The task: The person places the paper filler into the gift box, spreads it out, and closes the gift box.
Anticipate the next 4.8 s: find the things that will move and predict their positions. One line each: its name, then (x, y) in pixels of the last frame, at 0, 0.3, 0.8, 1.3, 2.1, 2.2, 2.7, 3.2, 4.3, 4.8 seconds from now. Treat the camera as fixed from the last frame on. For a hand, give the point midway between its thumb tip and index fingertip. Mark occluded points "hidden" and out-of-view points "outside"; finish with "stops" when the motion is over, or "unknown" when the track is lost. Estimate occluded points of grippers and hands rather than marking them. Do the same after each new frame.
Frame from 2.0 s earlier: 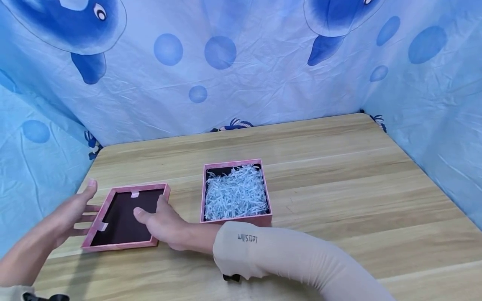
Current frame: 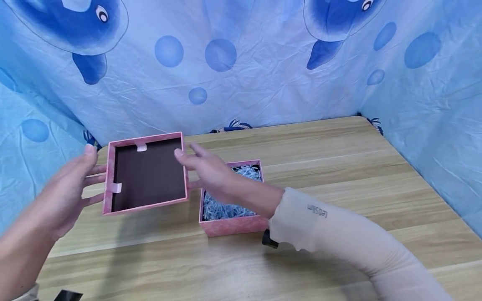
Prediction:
pink gift box lid: (147, 173) (170, 166) (206, 161) (221, 161) (226, 161) (226, 161) (227, 152) (228, 148) (230, 151) (231, 157)
left hand: (88, 154) (113, 145) (147, 140) (164, 138) (174, 138) (178, 138) (181, 139) (176, 146) (189, 174) (191, 184)
right hand: (175, 146) (204, 139) (244, 136) (260, 138) (266, 136) (265, 135) (266, 133) (274, 131) (267, 162) (267, 170)

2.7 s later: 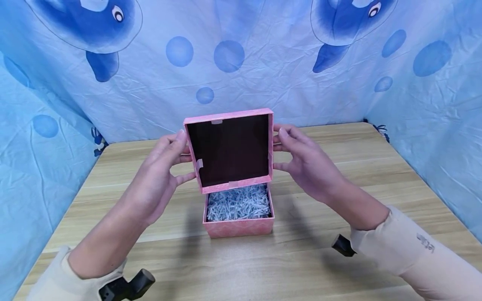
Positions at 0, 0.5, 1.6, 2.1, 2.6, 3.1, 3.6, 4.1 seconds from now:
pink gift box lid: (230, 150) (232, 146) (234, 150) (234, 156) (236, 162) (237, 166) (238, 175) (237, 186)
left hand: (186, 136) (180, 142) (192, 172) (194, 182) (197, 191) (197, 195) (199, 204) (198, 219)
right hand: (270, 132) (277, 130) (270, 162) (270, 170) (269, 180) (270, 186) (270, 200) (266, 210)

